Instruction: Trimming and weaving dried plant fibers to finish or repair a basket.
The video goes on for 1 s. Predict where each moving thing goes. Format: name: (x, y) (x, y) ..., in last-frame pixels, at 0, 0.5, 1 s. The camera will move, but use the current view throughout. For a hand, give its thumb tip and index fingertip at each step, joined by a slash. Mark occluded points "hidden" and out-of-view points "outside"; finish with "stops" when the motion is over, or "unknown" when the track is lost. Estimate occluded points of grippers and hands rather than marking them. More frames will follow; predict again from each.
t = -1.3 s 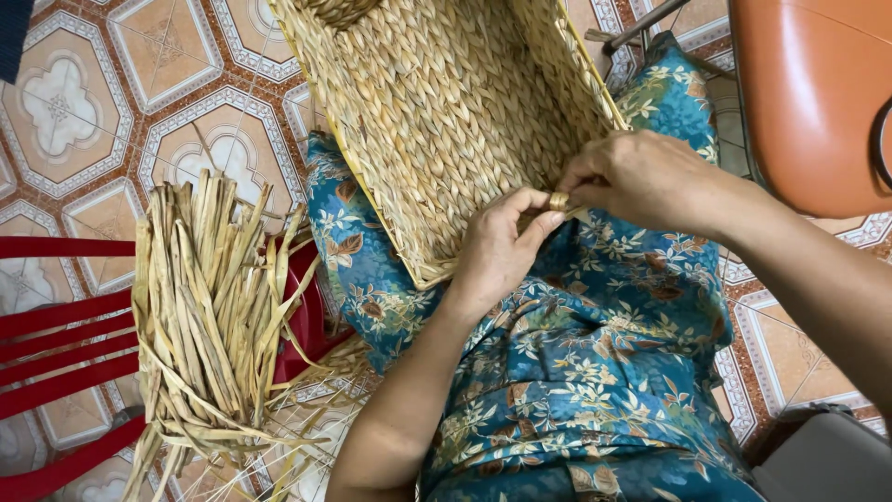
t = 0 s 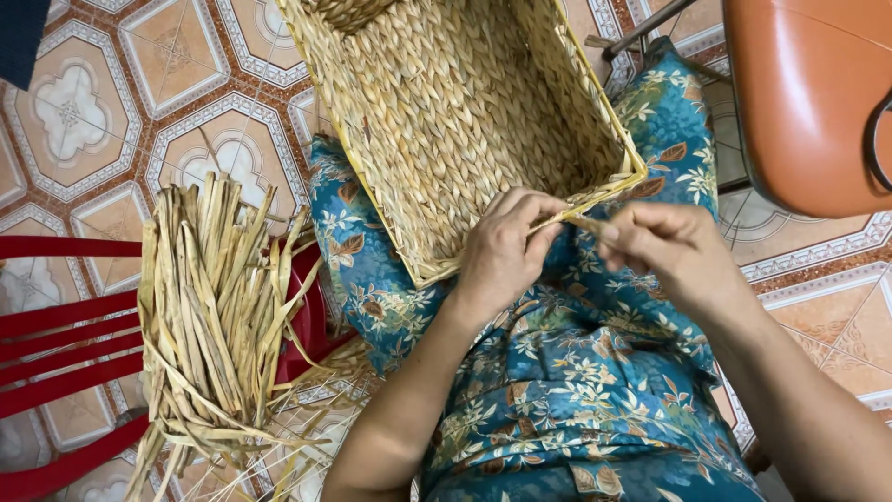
dried plant fiber strip: (588, 224) (555, 172) (567, 197)
left hand: (563, 224)/(559, 205) (567, 198)/(553, 206) (579, 217)/(553, 205)
right hand: (612, 229)/(607, 252) (590, 184)/(547, 163) (577, 185)/(563, 172)

